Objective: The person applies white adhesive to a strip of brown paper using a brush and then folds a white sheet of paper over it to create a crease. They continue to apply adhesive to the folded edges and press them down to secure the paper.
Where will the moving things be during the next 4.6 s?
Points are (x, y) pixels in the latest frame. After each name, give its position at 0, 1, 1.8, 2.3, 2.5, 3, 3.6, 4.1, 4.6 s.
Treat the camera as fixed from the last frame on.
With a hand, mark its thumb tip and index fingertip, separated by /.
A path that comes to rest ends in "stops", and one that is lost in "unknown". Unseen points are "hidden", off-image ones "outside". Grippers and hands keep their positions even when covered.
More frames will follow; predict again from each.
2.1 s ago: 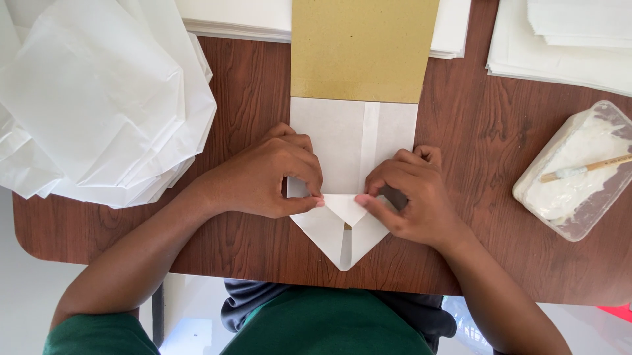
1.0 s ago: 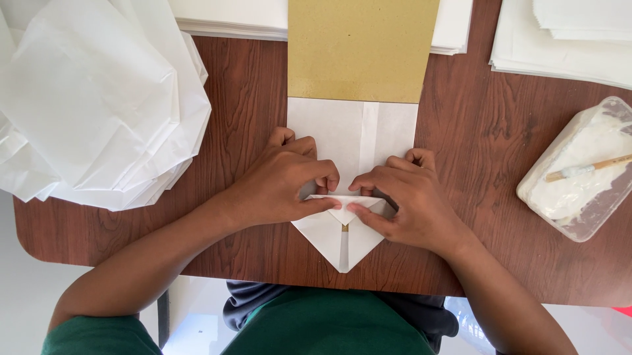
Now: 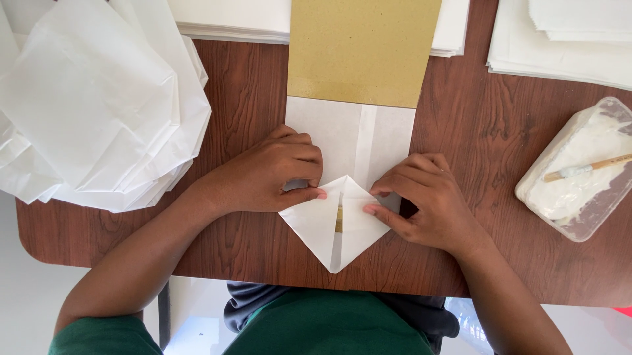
left hand: (322, 193)/(305, 197) (323, 199)/(309, 201) (330, 214)/(322, 198) (327, 206)/(320, 204) (326, 203)/(317, 205) (320, 214)/(312, 199) (282, 217)/(283, 207) (313, 193)/(298, 197) (328, 183)/(357, 170)
right hand: (370, 200)/(375, 196) (362, 202)/(368, 204) (351, 212)/(353, 195) (349, 200)/(355, 201) (347, 205)/(355, 201) (341, 211)/(358, 196) (340, 216)/(357, 196) (366, 191)/(380, 196) (366, 183)/(385, 184)

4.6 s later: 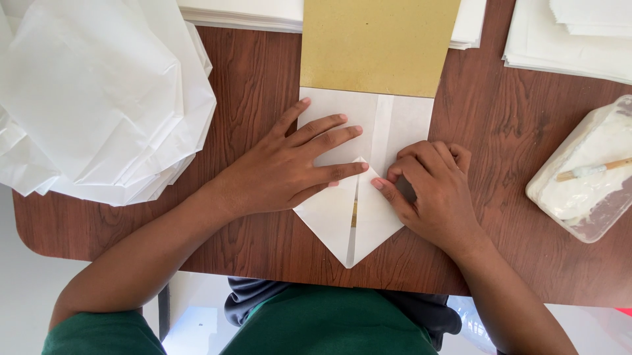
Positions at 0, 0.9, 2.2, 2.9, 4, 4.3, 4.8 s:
wooden-handled glue brush: (618, 164) (618, 164) (618, 164) outside outside outside outside
left hand: (337, 178)/(367, 165) (347, 190)/(375, 153) (344, 191)/(369, 166) (359, 197)/(382, 162) (367, 186)/(385, 155) (370, 191)/(397, 173) (358, 203)/(379, 173)
right hand: (376, 178)/(394, 179) (377, 171)/(390, 170) outside outside outside outside outside

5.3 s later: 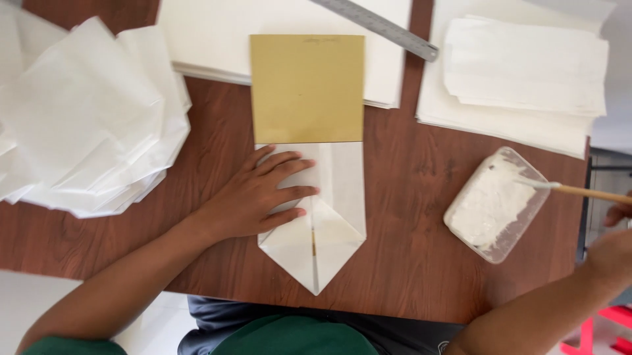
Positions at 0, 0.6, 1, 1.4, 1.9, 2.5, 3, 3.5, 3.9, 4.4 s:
wooden-handled glue brush: (592, 193) outside outside outside outside (600, 200) (541, 217) (410, 242) (375, 263) (384, 259)
left hand: (303, 210)/(315, 193) (320, 200)/(328, 196) (318, 198)/(327, 193) (315, 200)/(326, 191) (315, 199)/(325, 192) (314, 207)/(329, 198) (310, 233)/(335, 195) (302, 232)/(324, 195) (299, 237)/(324, 195) (300, 238)/(325, 193)
right hand: outside/(620, 205) outside/(631, 210) outside/(620, 209) outside/(624, 199) outside outside/(620, 216) (596, 205)/(565, 205) (419, 246)/(412, 235) (379, 270)/(393, 274) (387, 269)/(391, 266)

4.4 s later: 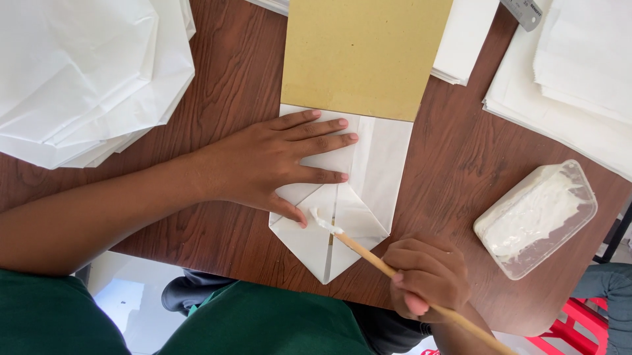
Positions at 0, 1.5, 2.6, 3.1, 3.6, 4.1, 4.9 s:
wooden-handled glue brush: (415, 289) (443, 282) (430, 290) (444, 280) (473, 257) (470, 270) (470, 268)
right hand: (419, 306)/(411, 283) (425, 276)/(420, 258) (443, 312)/(431, 289) (461, 302)/(446, 278) (484, 263)/(456, 248) (476, 279)/(458, 252) (472, 268)/(460, 253)

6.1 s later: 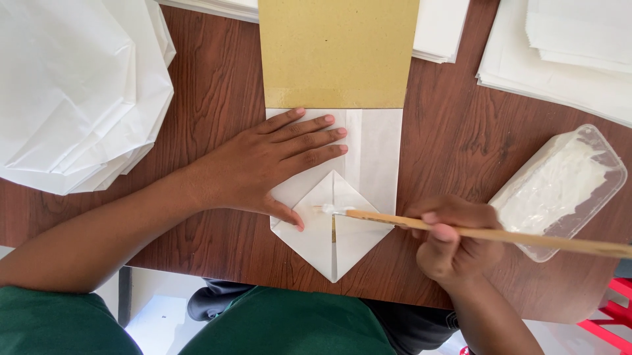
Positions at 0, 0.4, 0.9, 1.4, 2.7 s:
wooden-handled glue brush: (474, 233) (476, 232) (497, 226) (495, 211) (578, 238)
left hand: (304, 232)/(343, 147) (303, 233)/(344, 144) (304, 233)/(344, 144) (302, 235)/(340, 146) (295, 212)/(291, 205)
right hand: (438, 225)/(434, 216) (457, 221)/(454, 214) (506, 224)/(490, 218) (500, 203)/(479, 199) (605, 240)/(565, 265)

